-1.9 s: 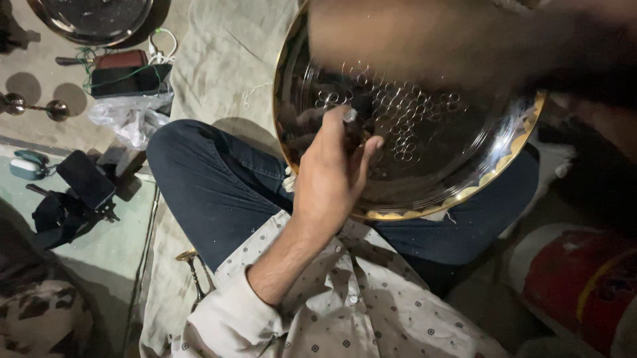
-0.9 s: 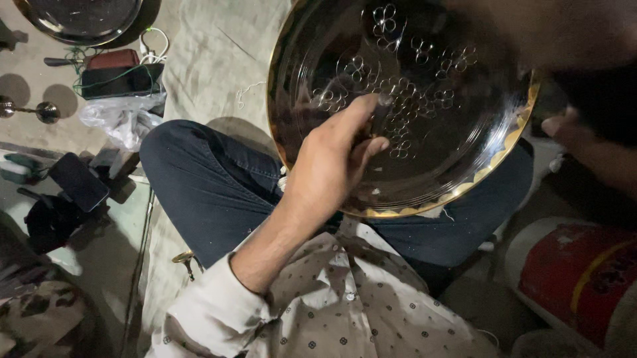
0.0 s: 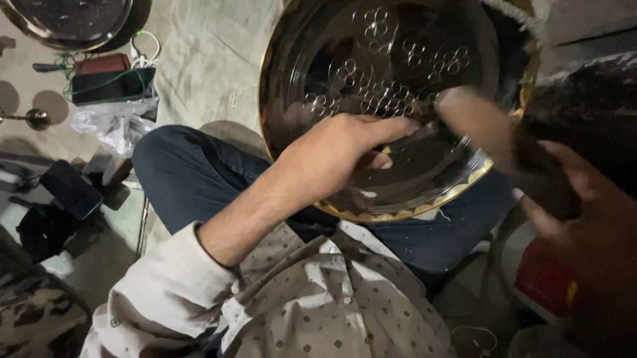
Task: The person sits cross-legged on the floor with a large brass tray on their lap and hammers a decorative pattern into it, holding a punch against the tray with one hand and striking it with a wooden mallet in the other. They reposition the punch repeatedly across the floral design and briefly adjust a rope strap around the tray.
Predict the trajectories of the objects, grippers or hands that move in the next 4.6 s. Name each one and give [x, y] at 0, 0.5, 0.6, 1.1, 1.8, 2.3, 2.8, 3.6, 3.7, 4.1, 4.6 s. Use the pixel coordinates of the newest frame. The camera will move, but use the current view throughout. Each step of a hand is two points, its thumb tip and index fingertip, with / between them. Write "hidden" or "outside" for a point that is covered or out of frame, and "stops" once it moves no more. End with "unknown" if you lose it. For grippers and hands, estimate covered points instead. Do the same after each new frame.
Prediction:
wooden mallet: [508, 151] [492, 166] [553, 180] [516, 175] [532, 174] [500, 155] [586, 76] [459, 85] [460, 79] [483, 121] [551, 184]
metal punch: [408, 139] [406, 152] [405, 153] [402, 141] [407, 148] [365, 129] [365, 121] [345, 132] [348, 131] [374, 139] [406, 160]
left hand: [391, 158]/[418, 124] [387, 165]/[424, 136] [380, 170]/[421, 140] [391, 165]/[413, 122] [389, 166]/[420, 138] [378, 152]/[370, 107] [375, 145]/[362, 101] [368, 145]/[345, 122] [370, 145]/[349, 121] [378, 156]/[395, 122] [387, 170]/[428, 145]
right hand: [520, 194]/[533, 167] [499, 211]/[534, 187] [501, 220]/[543, 187] [490, 224]/[530, 188] [489, 221]/[519, 185] [496, 216]/[534, 166] [523, 158]/[515, 130] [517, 107]/[496, 74] [526, 111]/[502, 78] [531, 163]/[534, 129] [488, 231]/[523, 200]

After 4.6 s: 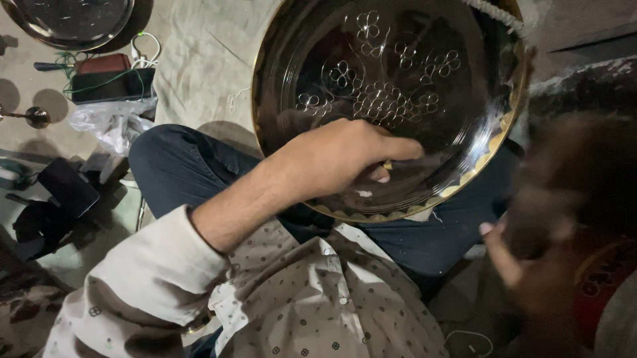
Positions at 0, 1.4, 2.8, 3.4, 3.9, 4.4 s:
wooden mallet: [547, 189] [536, 78] [446, 111] [540, 110] [489, 207] [494, 199]
metal punch: [403, 163] [370, 132] [347, 147] [342, 114] [410, 150] [414, 155]
left hand: [384, 173]/[425, 148] [378, 153]/[380, 114] [365, 156]/[351, 137] [362, 143]/[343, 100] [383, 166]/[421, 139] [391, 163]/[428, 143]
right hand: [485, 235]/[520, 205] [508, 160]/[518, 140] [518, 130]/[493, 90] [509, 202]/[533, 164] [439, 259]/[465, 237] [452, 233]/[496, 210]

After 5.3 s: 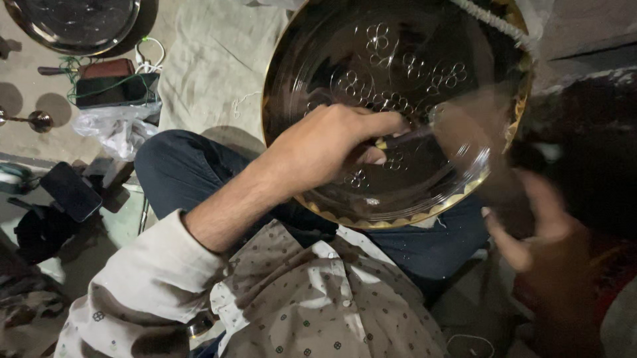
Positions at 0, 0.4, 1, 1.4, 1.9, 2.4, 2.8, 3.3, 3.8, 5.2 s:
wooden mallet: [490, 164] [483, 169] [455, 114] [455, 59] [487, 111] [523, 205] [481, 223] [487, 226] [537, 200] [487, 127]
metal punch: [400, 137] [400, 144] [344, 121] [339, 125] [371, 135] [410, 162] [420, 158] [412, 177] [409, 153] [366, 136]
left hand: [386, 156]/[403, 126] [385, 155]/[402, 127] [365, 135]/[342, 102] [364, 140]/[341, 109] [385, 148]/[397, 110] [387, 166]/[426, 150] [388, 173]/[429, 148] [385, 181]/[424, 172] [386, 163]/[414, 146] [380, 152]/[388, 109]
right hand: [487, 215]/[523, 184] [484, 219]/[513, 185] [531, 167]/[518, 127] [522, 117]/[516, 88] [528, 166]/[536, 141] [461, 235]/[486, 219] [431, 266]/[460, 246] [424, 256]/[465, 239] [458, 237]/[503, 203] [525, 161]/[527, 123]

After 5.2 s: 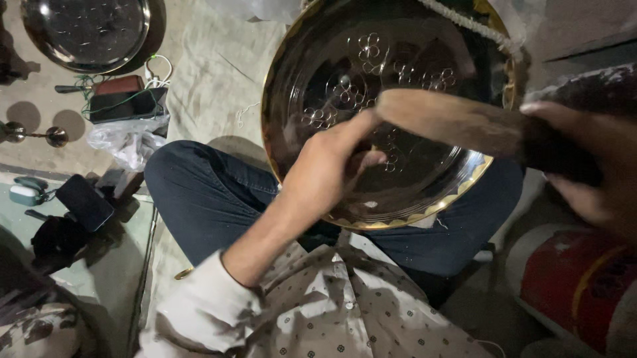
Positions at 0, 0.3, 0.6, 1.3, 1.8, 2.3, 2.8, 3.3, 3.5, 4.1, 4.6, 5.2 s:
wooden mallet: [488, 129] [571, 161] [515, 212] [472, 245] [507, 269] [470, 244] [467, 191] [585, 93] [535, 93] [486, 196] [514, 227] [491, 133]
metal punch: [366, 141] [409, 146] [415, 171] [415, 184] [413, 196] [410, 188] [360, 137] [354, 136] [366, 138] [407, 165] [412, 136] [381, 132]
left hand: [381, 157]/[387, 114] [390, 164]/[420, 133] [395, 181]/[435, 159] [392, 193]/[432, 179] [393, 189]/[425, 196] [384, 184]/[421, 181] [372, 156]/[363, 116] [368, 155]/[354, 118] [373, 159]/[371, 121] [382, 175]/[420, 152] [400, 163]/[419, 128] [383, 162]/[380, 116]
right hand: [528, 162]/[528, 124] [508, 224]/[523, 192] [472, 244]/[508, 224] [428, 279]/[472, 257] [430, 271]/[462, 268] [430, 264]/[466, 249] [453, 234]/[483, 187] [510, 168]/[519, 131] [526, 167]/[530, 127] [486, 241]/[515, 212] [458, 260]/[493, 242] [503, 195]/[522, 163]

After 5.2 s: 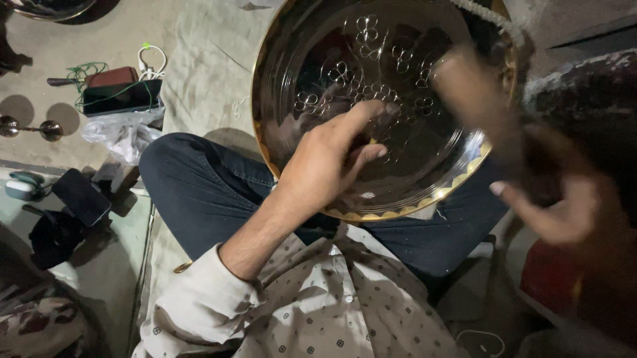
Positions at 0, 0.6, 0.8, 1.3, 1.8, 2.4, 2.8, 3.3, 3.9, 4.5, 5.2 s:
wooden mallet: [493, 124] [563, 66] [576, 67] [535, 97] [529, 118] [566, 134] [530, 180] [492, 190] [498, 184] [548, 74] [494, 131]
metal punch: [380, 123] [389, 126] [391, 126] [388, 130] [402, 137] [409, 146] [392, 104] [416, 142] [424, 151] [378, 124] [394, 124]
left hand: [383, 154]/[380, 107] [389, 155]/[388, 108] [388, 155]/[387, 110] [391, 160]/[396, 113] [390, 164]/[401, 121] [396, 170]/[415, 134] [397, 140]/[402, 89] [398, 163]/[427, 132] [395, 158]/[435, 137] [380, 146]/[376, 110] [391, 157]/[393, 111]
right hand: [504, 187]/[524, 154] [545, 160]/[529, 119] [547, 164]/[531, 120] [546, 164]/[549, 125] [546, 176]/[567, 130] [542, 206]/[557, 157] [482, 247]/[513, 218] [468, 244]/[494, 208] [474, 222]/[513, 196] [540, 167]/[531, 123] [539, 186]/[535, 133]

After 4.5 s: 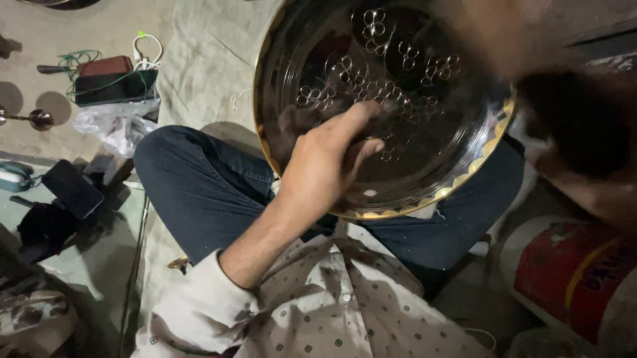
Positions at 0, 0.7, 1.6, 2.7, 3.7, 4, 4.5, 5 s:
wooden mallet: [547, 75] [492, 130] [477, 196] [477, 133] [513, 203] [522, 238] [494, 187] [469, 138]
metal punch: [378, 121] [394, 122] [419, 169] [355, 137] [414, 158] [414, 183] [403, 155] [364, 146]
left hand: [379, 144]/[376, 107] [390, 154]/[394, 108] [398, 169]/[439, 155] [372, 155]/[363, 123] [397, 171]/[431, 141] [393, 176]/[435, 172] [388, 169]/[412, 142] [367, 165]/[369, 139]
right hand: [536, 167]/[528, 123] [534, 186]/[532, 134] [460, 235]/[498, 206] [527, 187]/[532, 150] [482, 238]/[511, 208] [450, 252]/[476, 240] [481, 230]/[511, 207] [511, 199]/[530, 159]

